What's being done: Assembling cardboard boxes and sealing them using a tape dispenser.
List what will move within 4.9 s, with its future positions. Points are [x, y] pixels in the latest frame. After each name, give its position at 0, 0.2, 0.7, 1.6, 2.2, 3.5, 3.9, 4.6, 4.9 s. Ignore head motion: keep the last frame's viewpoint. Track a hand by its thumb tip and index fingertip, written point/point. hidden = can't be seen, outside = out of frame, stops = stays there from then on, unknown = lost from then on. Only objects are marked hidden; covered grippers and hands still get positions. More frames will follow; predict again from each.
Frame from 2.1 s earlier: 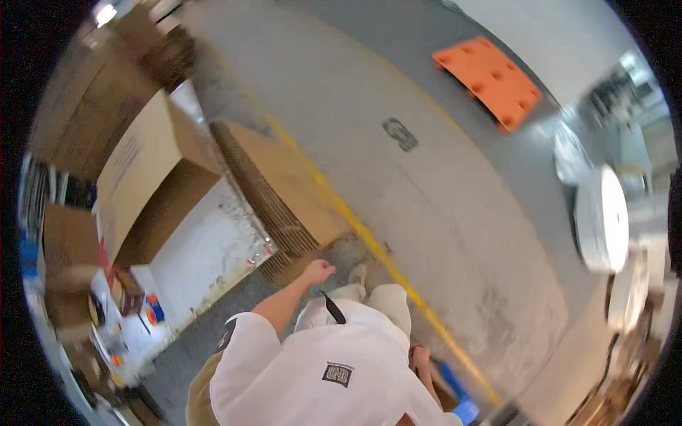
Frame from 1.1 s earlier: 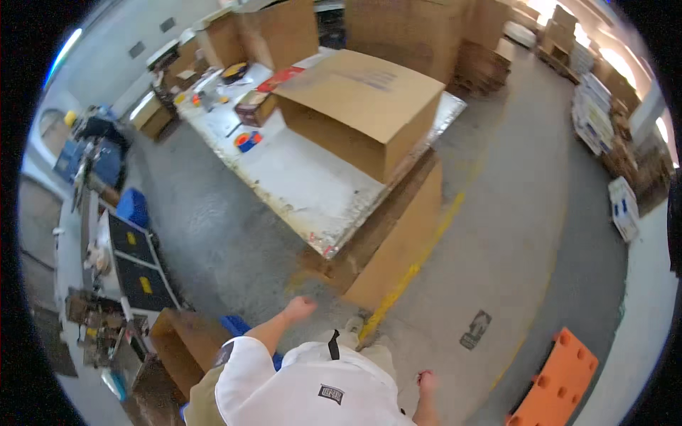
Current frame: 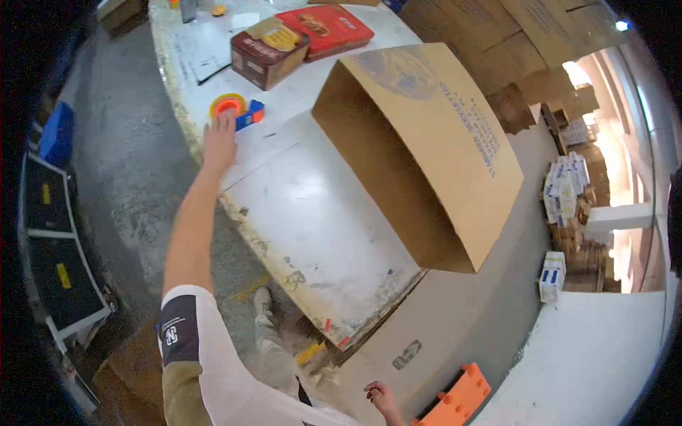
blue and orange tape dispenser: [237, 112] [246, 117] [358, 353] [467, 346] [462, 353] [474, 318] [469, 300] [476, 314] [477, 309]
brown printed cardboard box: [418, 154] [418, 154] [418, 154] [418, 154] [462, 158] [498, 208] stops
brown printed cardboard box: [389, 283] [389, 283] [389, 283] [389, 283] [389, 283] [406, 300] [409, 309] [420, 324] [419, 323]
left hand: [232, 144]/[233, 114] [246, 139]/[243, 124] [338, 355]/[331, 350] [446, 295]/[434, 292] [479, 220]/[463, 202] [414, 337]/[410, 328] [410, 360]/[406, 351] [432, 363]/[418, 358] [414, 380]/[406, 377]
right hand: [378, 391]/[371, 391] [384, 394]/[378, 392] [383, 368]/[378, 355] [472, 347]/[468, 339] [461, 347]/[461, 343] [468, 314]/[465, 311] [467, 284]/[466, 285] [474, 304]/[472, 299] [473, 298]/[471, 292]

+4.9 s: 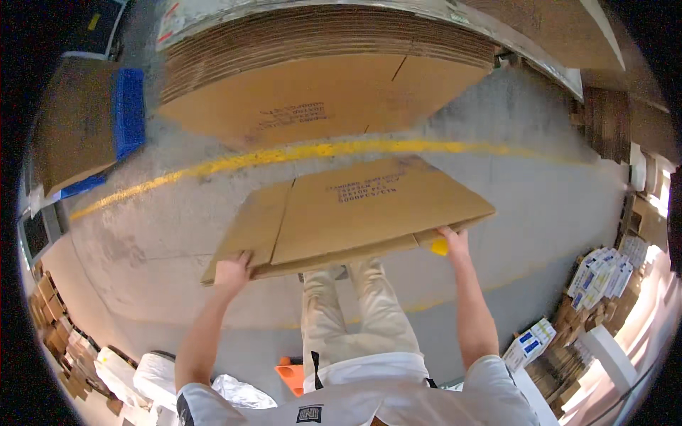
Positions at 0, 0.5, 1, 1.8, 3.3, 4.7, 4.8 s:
blue and orange tape dispenser: [440, 246] [453, 180] [429, 182] [413, 181] [413, 206] [424, 176] [424, 172]
brown printed cardboard box: [350, 213] [302, 214] [301, 204] [303, 206] [298, 199] [280, 209] [277, 210]
left hand: [257, 265]/[252, 251] [183, 220]/[190, 234] [227, 203]/[206, 201] [249, 279]/[236, 251] [217, 203]/[205, 193] [265, 207]/[233, 213] [264, 209]/[232, 214]
right hand: [446, 223]/[449, 216] [437, 204]/[445, 189] [391, 198]/[405, 181] [390, 204]/[411, 184] [400, 203]/[406, 200] [408, 192]/[417, 178] [410, 192]/[416, 173]

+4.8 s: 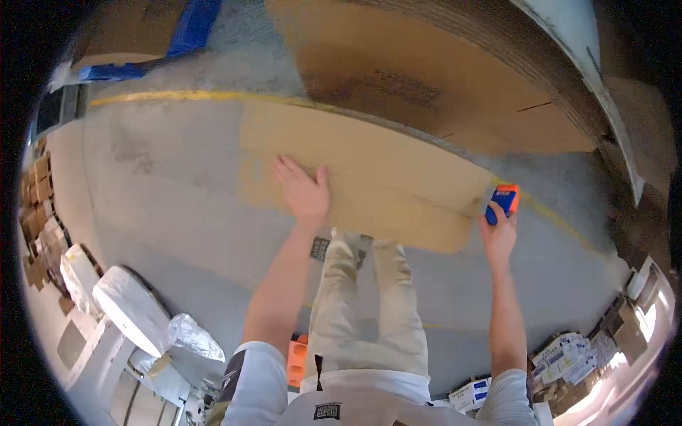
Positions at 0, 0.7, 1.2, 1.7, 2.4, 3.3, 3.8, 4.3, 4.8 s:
blue and orange tape dispenser: [503, 203] [404, 205] [398, 209] [413, 208] [421, 213] [418, 218] [422, 218] [428, 208] [410, 191]
brown printed cardboard box: [364, 179] [358, 173] [358, 173] [358, 173] [370, 173] [302, 169] [320, 169] [300, 164] [302, 160]
left hand: [327, 168]/[286, 158] [373, 183]/[372, 180] [340, 178]/[347, 181] [324, 160]/[325, 164] [263, 143]/[264, 150] [209, 146]/[200, 142] [341, 208]/[323, 175] [316, 197]/[298, 166] [211, 140]/[204, 142]
right hand: [482, 217]/[495, 201] [428, 235]/[414, 214] [428, 236]/[408, 216] [434, 233]/[414, 210] [443, 243]/[423, 221] [444, 250]/[422, 222] [445, 251]/[424, 222] [438, 234]/[424, 209] [403, 201]/[407, 200]

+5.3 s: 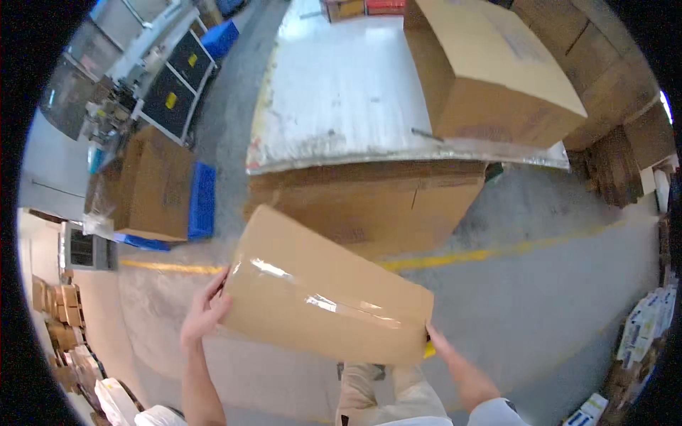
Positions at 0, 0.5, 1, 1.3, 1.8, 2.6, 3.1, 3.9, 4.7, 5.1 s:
blue and orange tape dispenser: [429, 347] [383, 303] [431, 367] [441, 371] [436, 376] [442, 316] [452, 325] [442, 292] [441, 286] [439, 303]
brown printed cardboard box: [325, 293] [305, 120] [327, 91] [345, 84] [326, 118] [326, 118] [326, 118] hidden hidden hidden
brown printed cardboard box: [373, 218] [373, 218] [373, 218] [373, 218] [373, 218] [388, 307] [384, 311] [348, 313] [350, 307] [348, 303]
left hand: [237, 292]/[237, 269] [458, 270]/[457, 203] [342, 155]/[326, 120] [357, 130]/[350, 99] [348, 231]/[340, 203] [340, 356]/[338, 337] [321, 351]/[319, 335] [309, 300]/[286, 294] [309, 355]/[299, 327] [308, 310]/[292, 292]
right hand: [432, 321]/[426, 326] [418, 290]/[402, 283] [435, 353]/[435, 353] [438, 363]/[440, 363] [436, 370]/[436, 370] [442, 309]/[452, 303] [454, 308]/[457, 306] [427, 307]/[435, 299] [421, 298]/[437, 286] [420, 304]/[432, 301]

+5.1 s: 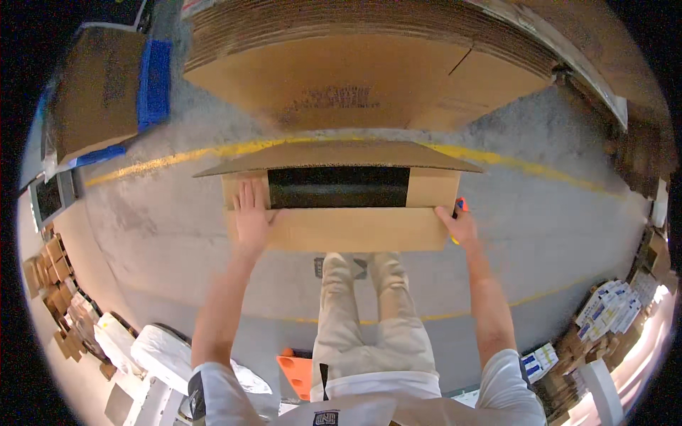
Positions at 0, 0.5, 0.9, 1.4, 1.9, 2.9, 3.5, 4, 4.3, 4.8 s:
blue and orange tape dispenser: [460, 213] [462, 215] [483, 194] [479, 201] [474, 213] [383, 228] [382, 228] [377, 232] [419, 231] [423, 229]
brown printed cardboard box: [341, 199] [354, 198] [347, 205] [341, 207] [341, 207] [331, 203] [331, 203] [407, 202] [370, 203] [339, 213]
left hand: [283, 208]/[260, 183] [260, 203]/[239, 187] [268, 210]/[238, 211] [266, 210]/[234, 211] [318, 203]/[280, 200] [357, 211]/[365, 210] [267, 202]/[272, 204] [293, 190]/[296, 202] [263, 194]/[270, 207] [246, 204]/[245, 210]
right hand: [439, 210]/[449, 206] [445, 209]/[455, 201] [457, 215]/[471, 192] [457, 217]/[468, 207] [450, 224]/[463, 212] [407, 252]/[396, 221] [415, 250]/[385, 221] [414, 254]/[382, 225] [445, 254]/[426, 228] [443, 246]/[424, 225]

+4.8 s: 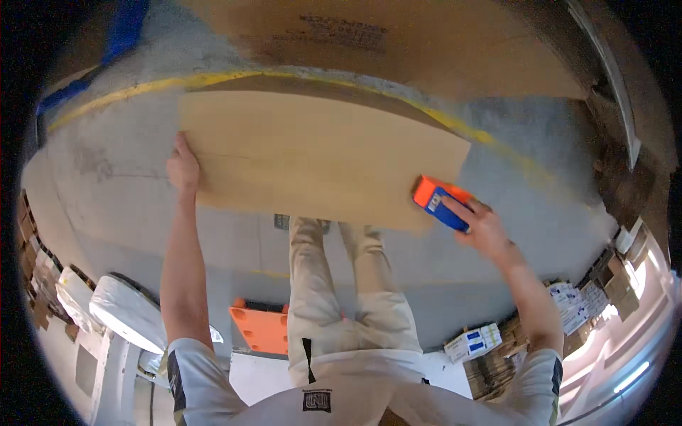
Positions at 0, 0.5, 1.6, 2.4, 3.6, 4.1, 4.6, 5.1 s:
blue and orange tape dispenser: [443, 202] [474, 212] [424, 182] [390, 249] [411, 242] [393, 262] [407, 251] [410, 276]
brown printed cardboard box: [322, 160] [353, 165] [316, 154] outside hidden hidden hidden hidden
left hand: [189, 135]/[187, 145] [393, 220]/[384, 182] [237, 148]/[217, 140] unknown
right hand: [463, 229]/[450, 198] [483, 239]/[474, 209] [425, 186]/[428, 182] [425, 213]/[394, 195] [418, 231]/[413, 229] [398, 248]/[397, 249] [409, 244]/[407, 241] [412, 268]/[409, 269]

